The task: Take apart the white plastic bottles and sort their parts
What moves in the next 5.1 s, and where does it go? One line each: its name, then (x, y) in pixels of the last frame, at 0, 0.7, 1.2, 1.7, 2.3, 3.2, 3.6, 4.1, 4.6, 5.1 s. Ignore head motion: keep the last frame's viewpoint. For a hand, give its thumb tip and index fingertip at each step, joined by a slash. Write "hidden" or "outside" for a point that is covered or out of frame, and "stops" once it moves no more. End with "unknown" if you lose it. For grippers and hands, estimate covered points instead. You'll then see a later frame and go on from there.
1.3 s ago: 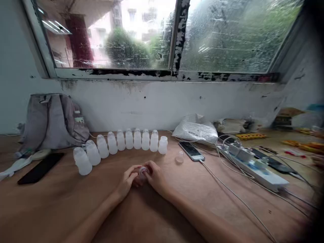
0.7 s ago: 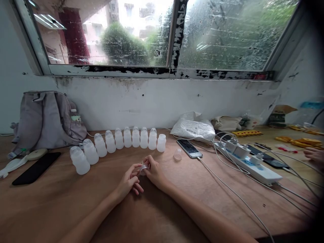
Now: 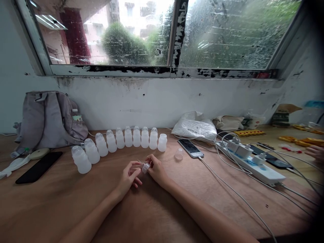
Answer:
white plastic baby bottle: (163, 143) (163, 143) (163, 143) (164, 141) (139, 161) (141, 161) (141, 159) (141, 164) (140, 162) (142, 158)
white bottle collar with nipple: (145, 168) (135, 163) (132, 161) (131, 160) (126, 159) (128, 159) (129, 157) (128, 158) (128, 161) (130, 153)
left hand: (141, 169)/(140, 164) (134, 163)/(133, 161) (129, 160)/(132, 164) (128, 159)/(129, 165) (123, 156)/(124, 160) (124, 158)/(122, 153) (125, 159)/(121, 152) (124, 157)/(124, 156) (126, 158)/(128, 160) (127, 158)/(128, 156)
right hand: (147, 166)/(146, 163) (158, 151)/(163, 144) (163, 146)/(164, 144) (160, 146)/(165, 142) (140, 167)/(138, 157) (142, 166)/(140, 157) (142, 165)/(140, 156) (142, 160)/(141, 163) (140, 167)/(139, 159) (144, 158)/(142, 154)

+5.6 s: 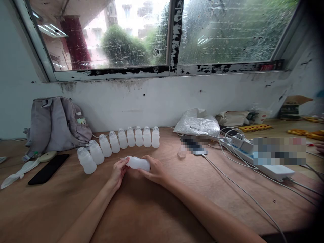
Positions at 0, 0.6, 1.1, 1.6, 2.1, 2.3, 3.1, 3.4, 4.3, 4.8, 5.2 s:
white plastic baby bottle: (141, 164) (142, 162) (150, 165) (150, 159) (146, 159) (151, 159) (156, 162) (155, 163) (164, 163) (161, 158) (161, 150)
white bottle collar with nipple: (129, 161) (133, 157) (140, 161) (143, 148) (147, 148) (159, 153) (165, 158) (165, 160) (169, 156) (160, 146) (161, 142)
clear dome bottle cap: (181, 153) (181, 153) (181, 153) (181, 153) (172, 149) (167, 147) (167, 156) (167, 157) (171, 153) (159, 142) (161, 139)
left hand: (128, 157)/(130, 159) (134, 147)/(135, 150) (143, 153)/(142, 155) (149, 153)/(149, 151) (148, 153)/(144, 150) (156, 159)/(151, 152) (154, 156)/(152, 156) (150, 154)/(149, 161) (158, 159)/(158, 161) (158, 161)/(158, 155) (158, 167)/(154, 158)
right hand: (140, 170)/(141, 160) (142, 168)/(143, 157) (148, 171)/(150, 162) (160, 150)/(157, 156) (173, 149)/(173, 145) (172, 144)/(171, 146) (167, 149)/(169, 157) (169, 151)/(170, 159) (173, 146)/(169, 148) (157, 156)/(157, 151) (158, 156)/(161, 151)

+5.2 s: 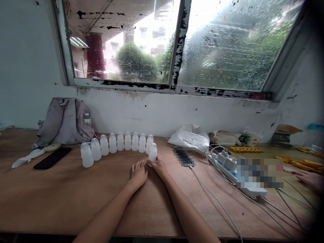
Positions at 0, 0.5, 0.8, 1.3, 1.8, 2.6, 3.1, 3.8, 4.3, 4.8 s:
white plastic baby bottle: (152, 155) (157, 148) stops
white bottle collar with nipple: (153, 148) (158, 141) stops
clear dome bottle cap: (154, 145) (159, 139) stops
white plastic baby bottle: (87, 157) (87, 157) (87, 157) (87, 157) (87, 157) (87, 157) (87, 157) (86, 154) (85, 152) (85, 151)
left hand: (147, 169)/(145, 161) (148, 169)/(146, 163) (148, 169)/(146, 163) (148, 169)/(146, 163) (148, 169)/(146, 163) (147, 169)/(146, 164) (147, 169)/(146, 163) (91, 152)/(76, 154) (90, 150)/(74, 155) (91, 149)/(83, 148)
right hand: (149, 160)/(152, 156) (155, 153)/(158, 151) unknown

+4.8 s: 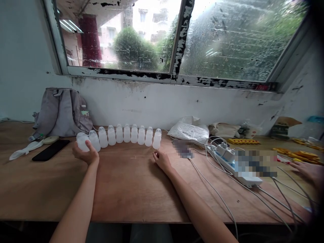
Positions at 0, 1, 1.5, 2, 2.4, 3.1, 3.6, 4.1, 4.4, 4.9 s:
white plastic baby bottle: (84, 143) (142, 160) (143, 159) (143, 158) (142, 158) (131, 151) (133, 151) (144, 159) (145, 160) (139, 172)
clear dome bottle cap: (80, 136) (149, 159) (150, 157) (150, 156) (150, 156) (157, 147) (154, 154) hidden hidden hidden
white bottle collar ring: (82, 138) (146, 160) (147, 157) (148, 156) (147, 156) (135, 147) (136, 146) (151, 157) (151, 157) (150, 162)
clear silicone nipple: hidden hidden hidden hidden hidden (137, 145) (139, 143) (155, 155) (156, 156) (152, 156)
left hand: (89, 141)/(80, 140) (146, 164)/(143, 157) (147, 162)/(143, 155) (144, 161)/(143, 153) (143, 162)/(143, 154) (138, 154)/(134, 148) (136, 156)/(133, 146) (143, 163)/(145, 154) (145, 166)/(147, 155) (144, 175)/(150, 172)
right hand: (154, 153)/(153, 156) (150, 153)/(149, 159) (152, 151)/(150, 156) (153, 149)/(150, 155) (152, 148)/(150, 157) (161, 146)/(159, 149) (152, 150)/(155, 148) (147, 152)/(150, 157) (148, 153)/(152, 157) (150, 154)/(150, 160)

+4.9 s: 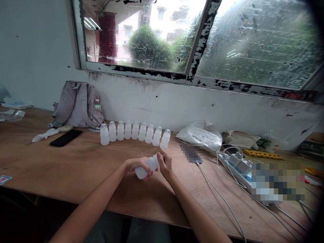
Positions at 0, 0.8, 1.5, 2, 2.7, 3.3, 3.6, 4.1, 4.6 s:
white plastic baby bottle: (144, 169) (138, 162) (138, 162) (108, 142) (96, 141) stops
white bottle collar ring: (156, 161) (149, 156) (150, 154) (149, 156) (149, 161) (136, 155) (126, 151) (121, 145) (120, 146)
clear silicone nipple: (159, 155) (154, 153) (154, 151) (153, 156) (150, 159) (138, 153) (145, 149) stops
left hand: (150, 173)/(156, 171) (142, 163)/(149, 164) (143, 160)/(149, 164) (113, 145)/(110, 137) (101, 145)/(91, 133) (137, 158)/(138, 151) (127, 149)/(130, 144) (121, 140)/(123, 134) (108, 125)/(104, 125)
right hand: (157, 153)/(157, 159) (157, 149)/(159, 156) (156, 150)/(154, 151) (154, 151)/(153, 153) (147, 158)/(149, 157) (134, 152)/(139, 153) (142, 148)/(144, 147) (144, 146)/(143, 143) (162, 150)/(160, 147)

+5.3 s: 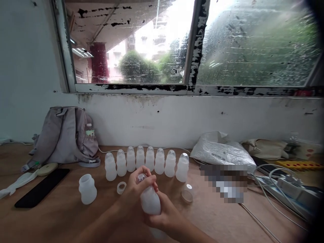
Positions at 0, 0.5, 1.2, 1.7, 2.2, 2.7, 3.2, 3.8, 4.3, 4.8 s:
white plastic baby bottle: (150, 200) (160, 176) (179, 181) (193, 167) (180, 167) (180, 172) (181, 191) (176, 189) (165, 177) (157, 179)
clear dome bottle cap: (142, 180) (151, 159) (149, 146) (171, 181) (182, 193) stops
white bottle collar with nipple: (145, 186) (152, 165) (168, 168) (187, 151) (184, 152) (184, 159) (188, 167) (188, 166) (175, 173) (171, 170)
left hand: (154, 175)/(150, 177) (157, 153)/(152, 155) (146, 138)/(143, 135) (178, 185)/(176, 179) (187, 184)/(176, 158) (193, 180)/(183, 162) (196, 189)/(197, 183) (195, 186)/(189, 181) (176, 186)/(168, 180) (163, 187)/(163, 175)
right hand: (143, 217)/(140, 197) (159, 184)/(159, 173) (178, 189)/(168, 177) (188, 162)/(184, 160) (181, 161)/(178, 154) (178, 158)/(174, 156) (184, 162)/(183, 162) (191, 151)/(182, 156) (176, 161)/(188, 173) (177, 166)/(179, 169)

